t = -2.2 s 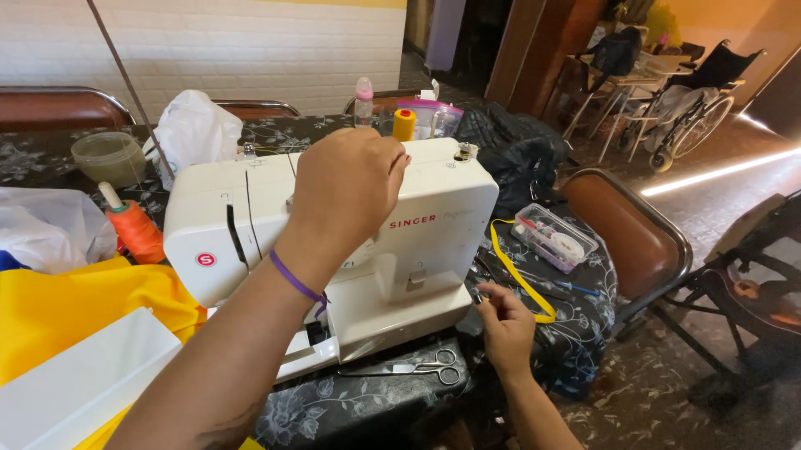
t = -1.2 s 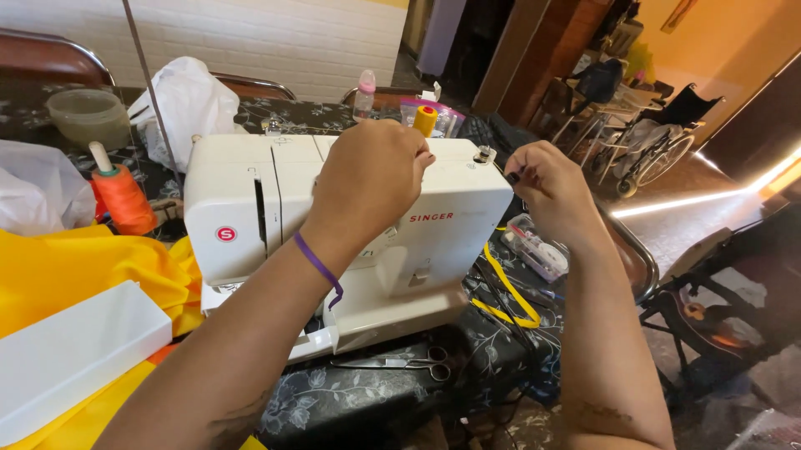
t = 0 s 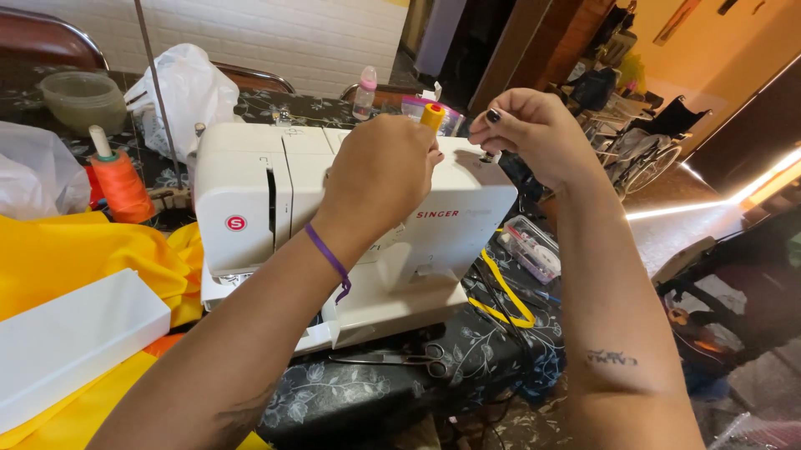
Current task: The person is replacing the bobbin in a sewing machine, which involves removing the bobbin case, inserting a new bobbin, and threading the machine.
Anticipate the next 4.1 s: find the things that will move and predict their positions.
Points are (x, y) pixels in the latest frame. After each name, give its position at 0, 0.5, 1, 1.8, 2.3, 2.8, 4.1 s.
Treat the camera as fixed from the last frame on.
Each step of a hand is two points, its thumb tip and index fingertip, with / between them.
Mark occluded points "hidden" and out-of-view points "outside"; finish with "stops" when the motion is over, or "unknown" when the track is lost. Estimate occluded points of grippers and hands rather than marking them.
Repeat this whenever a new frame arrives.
right hand: (489, 113)/(486, 124) (526, 144)/(521, 151) (481, 120)/(486, 131) (488, 131)/(483, 130) (509, 159)/(505, 159) (507, 160)/(504, 158) (523, 253)/(519, 252)

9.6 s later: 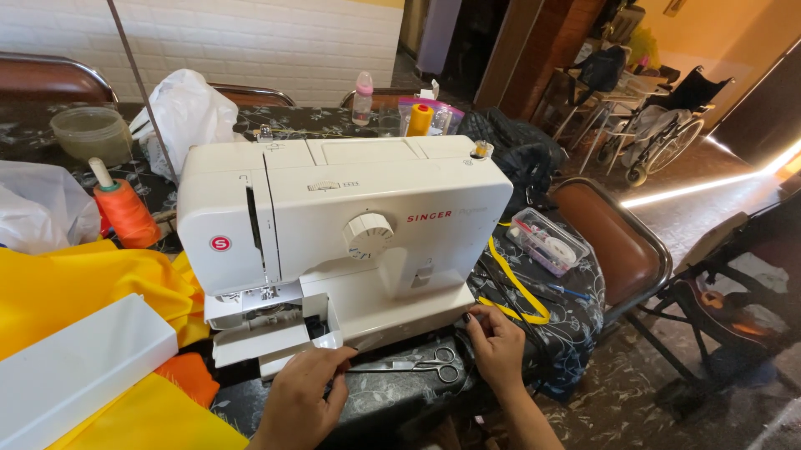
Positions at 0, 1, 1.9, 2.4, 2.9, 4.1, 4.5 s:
left hand: (342, 377)/(354, 352) (340, 377)/(354, 356) (338, 377)/(350, 356) (266, 307)/(205, 262) (290, 276)/(213, 211) (279, 258)/(214, 216) (277, 259)/(212, 217)
right hand: (471, 318)/(468, 315) (471, 318)/(469, 315) (477, 318)/(476, 310) (465, 321)/(479, 293) (449, 332)/(469, 296) (456, 308)/(490, 265) (474, 248)/(523, 203)

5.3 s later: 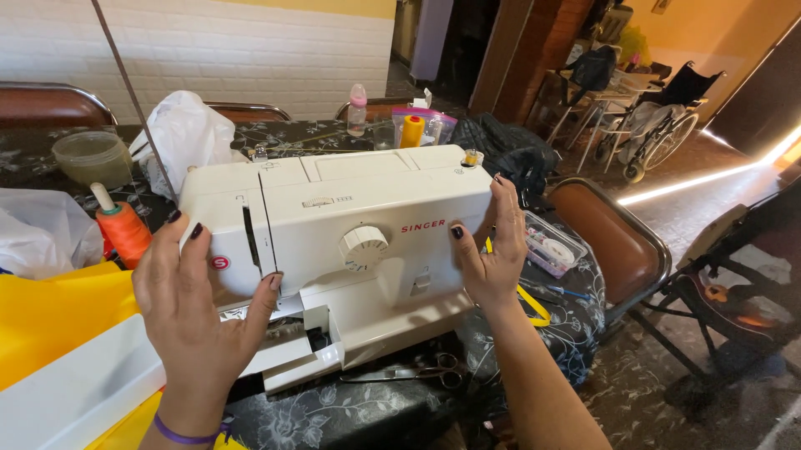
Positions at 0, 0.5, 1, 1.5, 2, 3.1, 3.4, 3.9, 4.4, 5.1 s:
left hand: (272, 274)/(205, 238) (271, 275)/(205, 238) (270, 274)/(205, 238) (270, 275)/(205, 237) (270, 275)/(205, 238) (270, 275)/(205, 238) (270, 275)/(205, 238) (270, 275)/(205, 238) (270, 276)/(205, 239) (253, 304)/(181, 257)

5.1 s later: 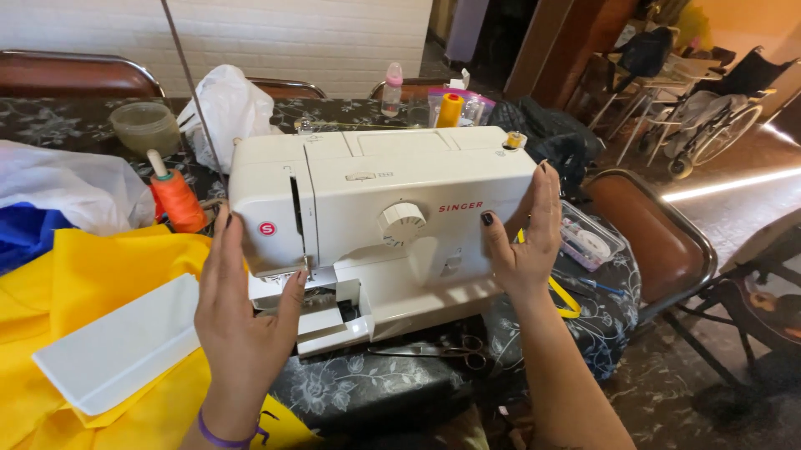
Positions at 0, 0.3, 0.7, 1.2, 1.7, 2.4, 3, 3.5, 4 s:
white hinged bobbin compartment cover: (313, 323) (313, 323) (307, 325) (315, 323) (305, 298) stops
left hand: (296, 270)/(233, 220) (304, 302)/(268, 273) (305, 350)/(307, 339) (303, 340)/(300, 327) (281, 316)/(286, 307) (278, 317)/(287, 295) (268, 323)/(287, 294) stops
right hand: (492, 214)/(541, 171) (471, 259)/(498, 232) (419, 312)/(422, 303) (412, 320)/(415, 308) (409, 319)/(414, 307) (409, 319)/(414, 307) (409, 319)/(414, 307) (543, 201)/(544, 189) (514, 144)/(503, 137)

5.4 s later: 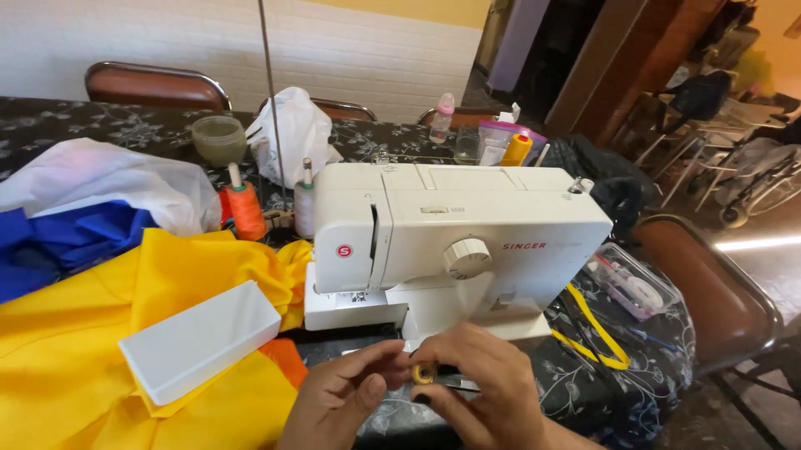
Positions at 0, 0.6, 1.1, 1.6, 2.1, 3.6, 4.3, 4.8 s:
small metal bobbin with yellow thread: (424, 373) hidden hidden hidden hidden (359, 377) (385, 362) (397, 352)
left hand: (384, 379)/(400, 346) (376, 392)/(397, 390) (363, 447)/outside (318, 415)/(319, 424) (354, 397)/(360, 342) (353, 360)/(356, 347) (327, 312)/(320, 287) (358, 345)/(363, 327)
right hand: (420, 388)/(418, 363) (397, 413)/(388, 375) (398, 430)/(381, 437) (393, 405)/(376, 412) (367, 399)/(351, 380) (384, 379)/(378, 386) (383, 374)/(382, 352) (395, 367)/(393, 342)

